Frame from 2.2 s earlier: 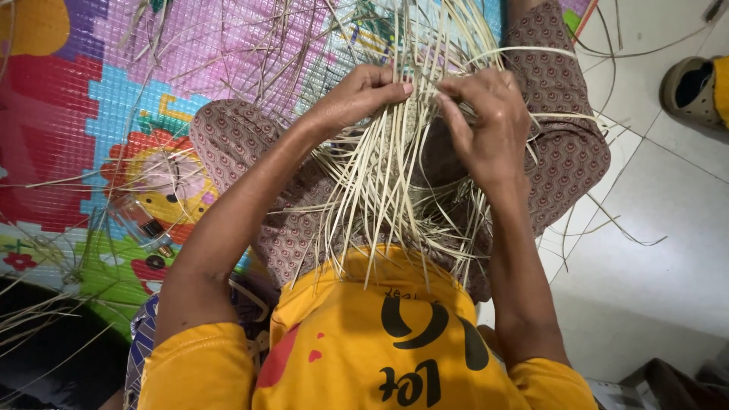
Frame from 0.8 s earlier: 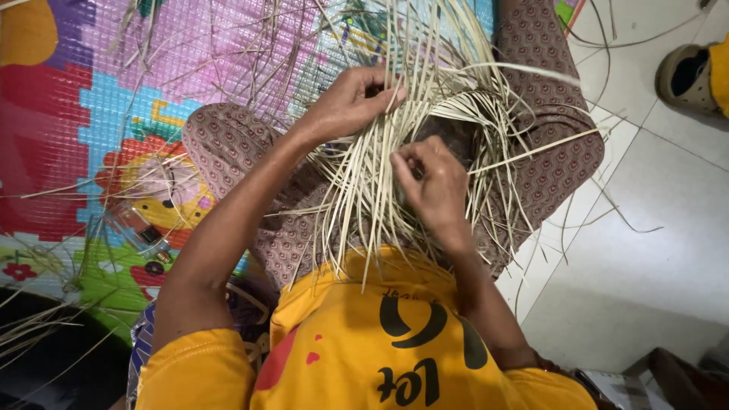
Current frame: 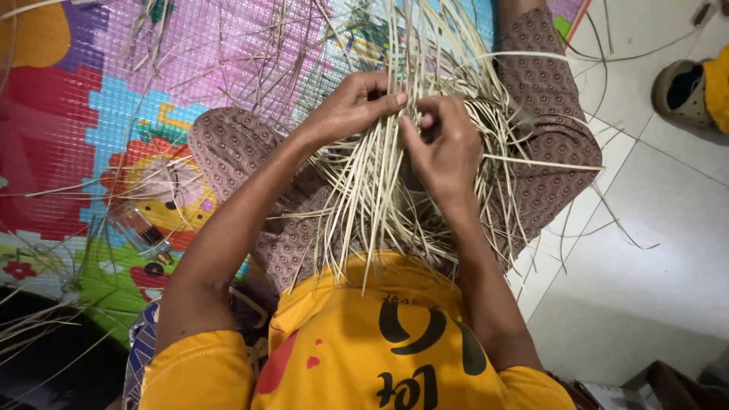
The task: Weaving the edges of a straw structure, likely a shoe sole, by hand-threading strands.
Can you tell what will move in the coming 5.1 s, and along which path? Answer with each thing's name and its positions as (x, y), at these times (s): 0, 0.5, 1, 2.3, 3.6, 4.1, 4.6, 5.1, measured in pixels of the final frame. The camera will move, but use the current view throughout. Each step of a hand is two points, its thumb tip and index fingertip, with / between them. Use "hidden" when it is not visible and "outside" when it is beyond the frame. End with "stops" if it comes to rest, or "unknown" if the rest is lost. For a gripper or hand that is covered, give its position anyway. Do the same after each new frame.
woven straw piece with loose strands: (421, 148) (422, 145) (420, 146) (420, 148) (432, 158) (453, 147) (465, 144) (472, 147)
left hand: (401, 99)/(389, 111) (398, 89)/(379, 111) (404, 95)/(384, 112) (401, 98)/(389, 109) (410, 102)/(392, 111) (427, 104)/(409, 104) (441, 95)/(421, 98) (454, 98)/(421, 89)
right hand: (411, 116)/(423, 106) (425, 119)/(425, 101) (421, 133)/(428, 109) (418, 106)/(422, 109) (395, 129)/(404, 118) (629, 132)/(592, 123) outside outside

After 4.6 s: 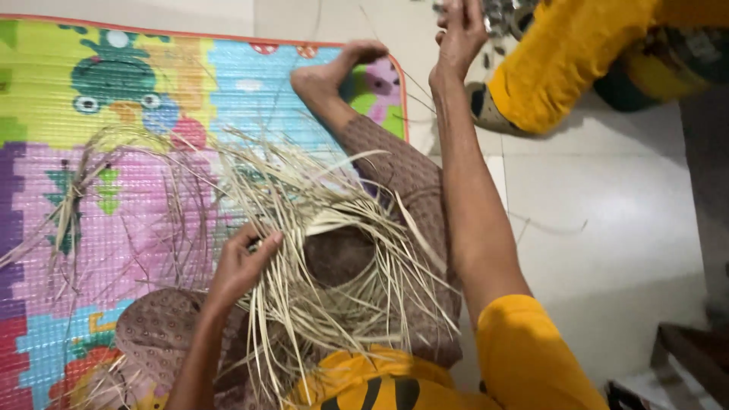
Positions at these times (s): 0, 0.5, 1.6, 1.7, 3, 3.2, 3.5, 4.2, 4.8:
woven straw piece with loose strands: (325, 256) (330, 256) (304, 266) (294, 271) (294, 288) (294, 284) (301, 280) (306, 272) (313, 270)
left hand: (278, 237)/(275, 240) (285, 235)/(273, 234) (254, 238)/(253, 251) (246, 242)/(243, 259) (274, 254)/(256, 218) (275, 250)/(244, 216) (276, 250)/(257, 223) (278, 241)/(267, 241) (282, 237)/(272, 227)
right hand: (454, 2)/outside (390, 49)/(389, 41) (409, 74)/(420, 83) (390, 109)/(387, 101) (288, 247)/(291, 239) (289, 249)/(296, 243) (293, 213)/(290, 213) (434, 98)/(444, 94) (332, 288)/(348, 259)

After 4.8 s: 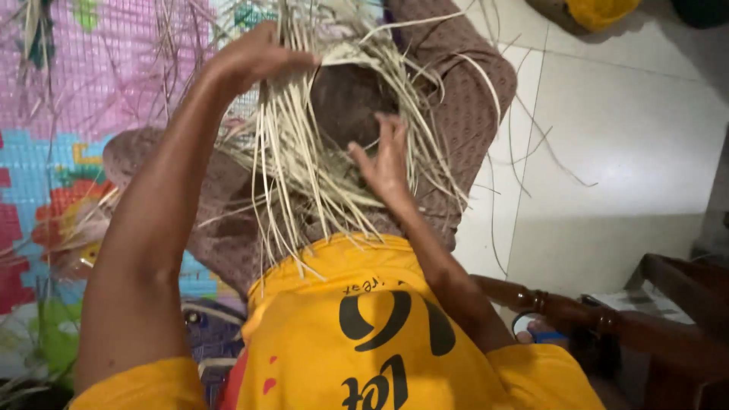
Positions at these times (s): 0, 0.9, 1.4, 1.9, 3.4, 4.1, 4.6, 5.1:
woven straw piece with loose strands: (339, 120) (328, 110) (328, 122) (302, 114) (318, 106) (326, 99) (338, 104) (344, 97)
left hand: (314, 64)/(300, 56) (290, 70)/(254, 44) (291, 78)/(261, 61) (256, 76)/(221, 77) (304, 63)/(291, 49) (295, 70)/(284, 53) (299, 73)/(290, 59) (301, 74)/(244, 62)
right hand: (353, 147)/(376, 119) (330, 115)/(357, 77) (327, 130)/(358, 95) (323, 129)/(320, 110) (320, 21)/(315, 14) outside/(401, 5) outside unknown

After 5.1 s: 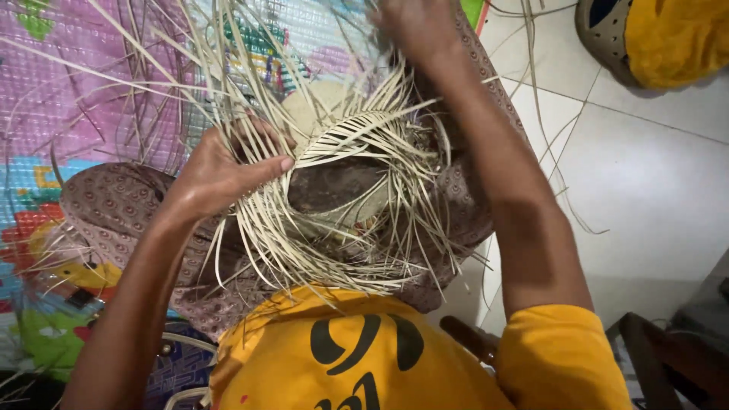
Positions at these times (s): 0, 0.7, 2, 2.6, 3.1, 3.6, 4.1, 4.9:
woven straw piece with loose strands: (336, 182) (314, 204) (329, 192) (335, 188) (334, 183) (335, 184) (322, 206) (302, 202)
left hand: (285, 166)/(221, 129) (283, 175)/(250, 131) (303, 149)/(278, 108) (304, 154)/(286, 124) (299, 147)/(282, 105) (291, 158)/(272, 123) (264, 165)/(236, 177) (251, 175)/(245, 177)

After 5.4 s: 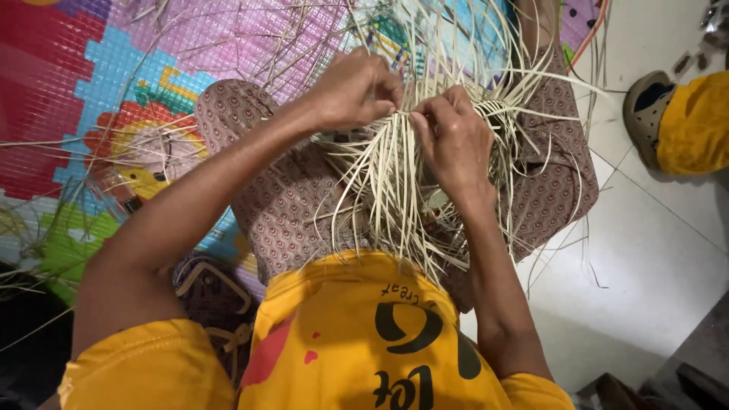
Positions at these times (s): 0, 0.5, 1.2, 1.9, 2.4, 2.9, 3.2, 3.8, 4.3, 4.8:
left hand: (390, 110)/(387, 112) (406, 113)/(401, 117) (399, 111)/(398, 92) (393, 112)/(392, 104) (399, 109)/(391, 94) (401, 113)/(400, 89) (395, 116)/(397, 104) (404, 116)/(401, 104) (403, 116)/(398, 114) (403, 120)/(397, 116)
right hand: (418, 112)/(427, 118) (415, 106)/(426, 112) (421, 146)/(416, 136) (408, 104)/(406, 99) (404, 99)/(409, 107) (404, 105)/(401, 105) (413, 82)/(418, 76) (411, 106)/(410, 108) (425, 106)/(424, 99) (422, 110)/(420, 108)

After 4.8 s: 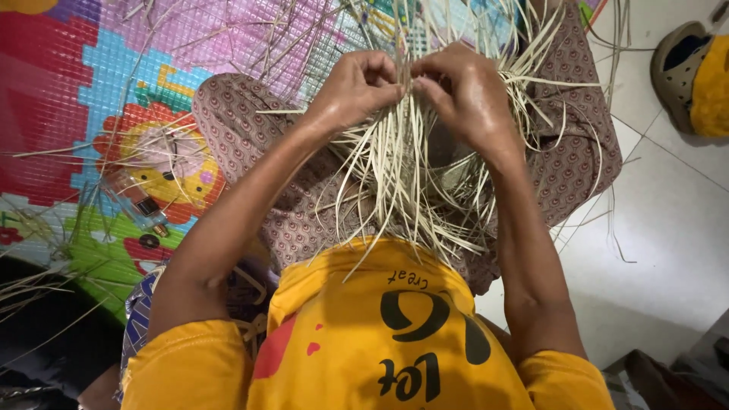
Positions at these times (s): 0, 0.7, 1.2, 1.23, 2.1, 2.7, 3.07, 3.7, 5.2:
right hand: (420, 81)/(417, 78) (418, 103)/(415, 101) (416, 77)/(417, 77) (416, 71)/(419, 72) (422, 112)/(425, 103) (446, 41)/(444, 41) (422, 69)/(421, 72) (427, 95)/(425, 94) (416, 108)/(414, 109)

